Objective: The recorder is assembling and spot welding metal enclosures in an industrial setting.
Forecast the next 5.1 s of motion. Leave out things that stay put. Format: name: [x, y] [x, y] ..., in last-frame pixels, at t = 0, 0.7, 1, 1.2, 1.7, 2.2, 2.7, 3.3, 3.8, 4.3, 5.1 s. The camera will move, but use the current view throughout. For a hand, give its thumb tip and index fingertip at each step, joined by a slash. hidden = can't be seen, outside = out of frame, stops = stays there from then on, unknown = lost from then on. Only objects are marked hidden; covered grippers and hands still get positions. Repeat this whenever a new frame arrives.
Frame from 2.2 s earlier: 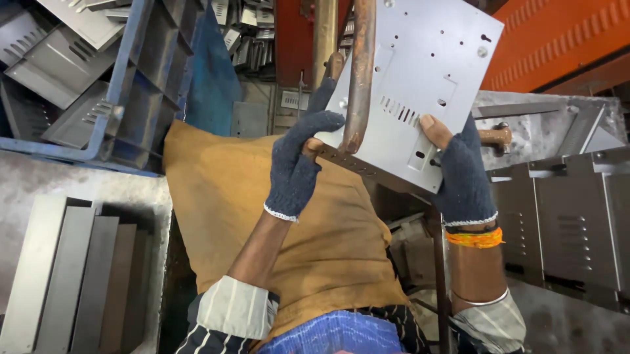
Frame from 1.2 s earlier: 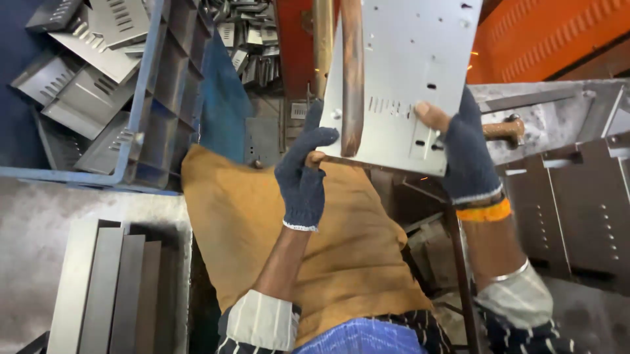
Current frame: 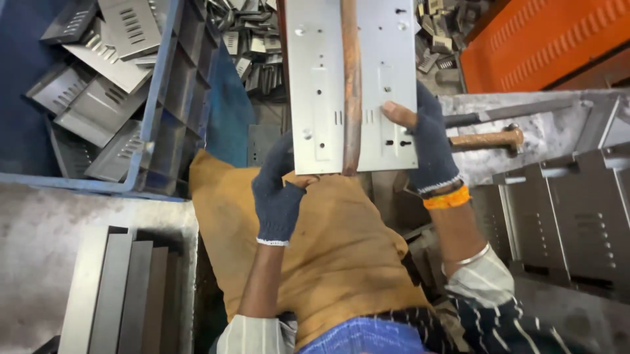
vented sheet-metal enclosure: [352, 87] [325, 82] [358, 117] [367, 176] [412, 125] [411, 125] [410, 125] [326, 227] [336, 217] [348, 220] [322, 191]
wooden-handled hammer: [487, 141] [487, 141] [487, 141] [487, 141] [487, 141] [487, 141] [487, 141] [487, 141] [487, 141] [504, 141] [477, 334]
left hand: [310, 173]/[293, 137] [273, 161]/[268, 145] [318, 158]/[285, 142] [327, 145]/[300, 124] [345, 165]/[317, 94] [344, 170]/[328, 105] [294, 143]/[326, 106] [265, 228]/[276, 212] [296, 216]/[292, 212] [288, 215]/[288, 211] [267, 206]/[279, 197]
right hand: [390, 108]/[386, 77] [376, 103]/[363, 74] [390, 128]/[391, 111] [399, 131]/[402, 113] [376, 112]/[400, 135] [383, 128]/[395, 133] [382, 123]/[397, 133] [403, 194]/[386, 204] [449, 158]/[463, 148] [459, 148]/[469, 151] [425, 295]/[442, 285]

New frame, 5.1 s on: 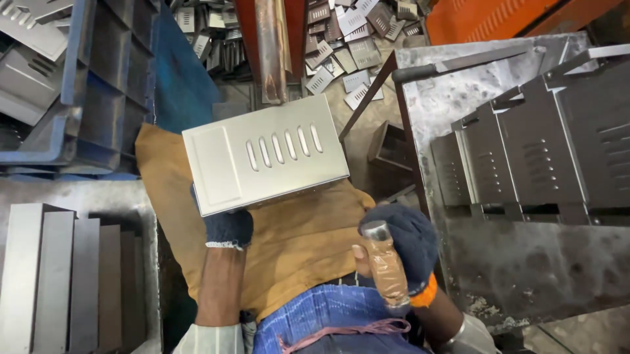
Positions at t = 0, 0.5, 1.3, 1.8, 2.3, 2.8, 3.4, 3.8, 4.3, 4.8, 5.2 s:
vented sheet-metal enclosure: [266, 154] [270, 154] [271, 168] [212, 98] [212, 87] [219, 84] [221, 87] [324, 200] outside outside outside
wooden-handled hammer: [386, 265] [373, 195] [437, 92] [435, 112] stops
stack of vented metal enclosures: [537, 152] [537, 152] [537, 152] [537, 152] [537, 152] [537, 152] [537, 152] [537, 152] [537, 152] [537, 152] [623, 150]
left hand: [207, 173]/[220, 164] [216, 173]/[226, 161] [237, 135]/[230, 177] [252, 69]/[234, 96] [252, 74]/[238, 69] [254, 75]/[243, 78] [265, 73]/[246, 81] [369, 174]/[350, 206] [494, 183]/[492, 176] [450, 173]/[450, 158] [463, 174]/[453, 156]
right hand: [352, 239]/[365, 227] [348, 195]/[359, 183] [417, 114]/[447, 94] [301, 137]/[311, 81] [285, 122]/[308, 65] [295, 119]/[307, 69] [321, 98]/[317, 56] [405, 121]/[397, 155] outside outside [462, 195]/[482, 195]

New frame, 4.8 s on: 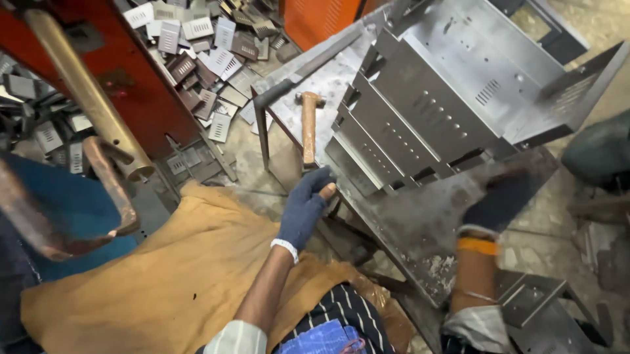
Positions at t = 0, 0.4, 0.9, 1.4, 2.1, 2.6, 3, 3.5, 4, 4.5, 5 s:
vented sheet-metal enclosure: [502, 69] [493, 84] [518, 69] [546, 58] [540, 45] hidden hidden hidden hidden hidden hidden
stack of vented metal enclosures: [418, 123] [410, 134] [430, 126] [450, 106] [294, 174] stops
left hand: [332, 188]/[328, 171] [353, 175]/[341, 158] [376, 166]/[367, 143] [398, 171]/[382, 147] [350, 170]/[344, 151] [92, 274]/[105, 266] outside outside outside outside outside
right hand: [529, 175]/[526, 160] [362, 194]/[379, 183] [380, 180]/[390, 178] [397, 168]/[402, 177] [375, 178]/[394, 178] [171, 251]/[173, 251] outside outside [57, 312]/[81, 287] [89, 289]/[103, 264] [92, 299]/[105, 275]

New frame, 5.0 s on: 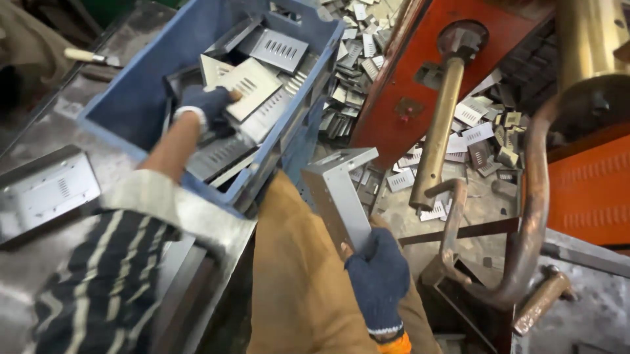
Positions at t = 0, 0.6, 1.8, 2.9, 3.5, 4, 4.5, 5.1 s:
vented sheet-metal enclosure: [340, 202] [343, 210] [497, 262] [514, 241] [522, 219] [525, 225] [524, 251] [523, 237]
small louvered metal panel: [248, 88] [186, 145] [373, 260] [462, 275] [464, 227] [455, 226] hidden hidden
left hand: [237, 95]/[225, 95] [172, 137]/[172, 127] [335, 239]/[377, 238] [444, 295]/[396, 205] [445, 253]/[408, 173] [439, 253]/[411, 182] [427, 258]/[442, 216] [432, 248]/[447, 234]
right hand: [344, 248]/[368, 248] [348, 260]/[376, 261] [494, 310]/[489, 279] [492, 293]/[493, 263] [499, 253]/[495, 227] [498, 266]/[501, 241] [540, 289]/[527, 251] [525, 262]/[540, 239]

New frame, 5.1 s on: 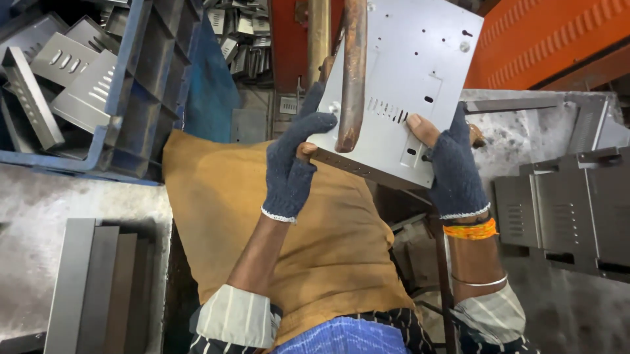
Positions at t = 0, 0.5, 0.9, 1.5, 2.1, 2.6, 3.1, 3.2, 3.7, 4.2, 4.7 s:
vented sheet-metal enclosure: [396, 93] [399, 87] [385, 74] [380, 63] [348, 63] [336, 69] [356, 160] [363, 160] [404, 114] [413, 102] [404, 165]
left hand: [313, 138]/[330, 121] [316, 143]/[328, 131] [353, 154]/[327, 110] [336, 155]/[313, 118] [286, 149]/[282, 125] [270, 148]/[270, 135] [314, 121]/[287, 96] [325, 126]/[308, 95] [331, 151]/[312, 83] [342, 143]/[318, 80] [246, 172]/[262, 140]
right hand: [415, 119]/[426, 93] [418, 111]/[429, 78] [426, 80]/[411, 65] [415, 82]/[404, 60] [380, 90]/[377, 63] [371, 93]/[377, 69] [383, 117]/[388, 110] [361, 109]/[369, 124] [362, 112]/[375, 123] [368, 111]/[378, 115] [363, 163]/[380, 176]

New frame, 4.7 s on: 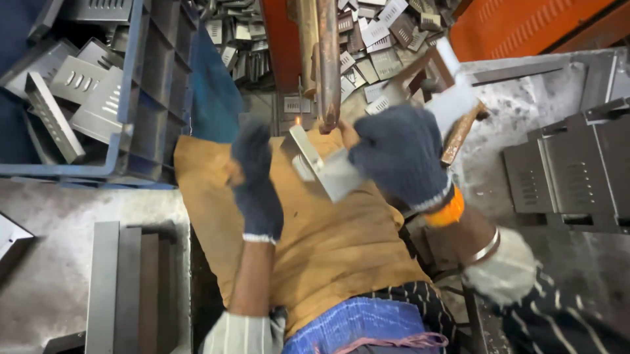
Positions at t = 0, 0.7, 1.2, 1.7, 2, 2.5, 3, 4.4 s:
vented sheet-metal enclosure: [389, 133] [246, 108] [246, 90] [264, 92] [270, 76] [376, 207] hidden hidden
left hand: [239, 158]/[253, 127] [298, 97]/[262, 119] [305, 88]/[282, 96] [311, 85]/[290, 93] [312, 83]/[291, 85] [437, 206]/[408, 225] [593, 250]/[610, 234] [540, 225]/[529, 221]
right hand: [349, 135]/[367, 147] [338, 146]/[345, 88] [332, 138]/[352, 75] [351, 128]/[353, 77] [379, 88]/[357, 59] [477, 149]/[452, 181] unknown

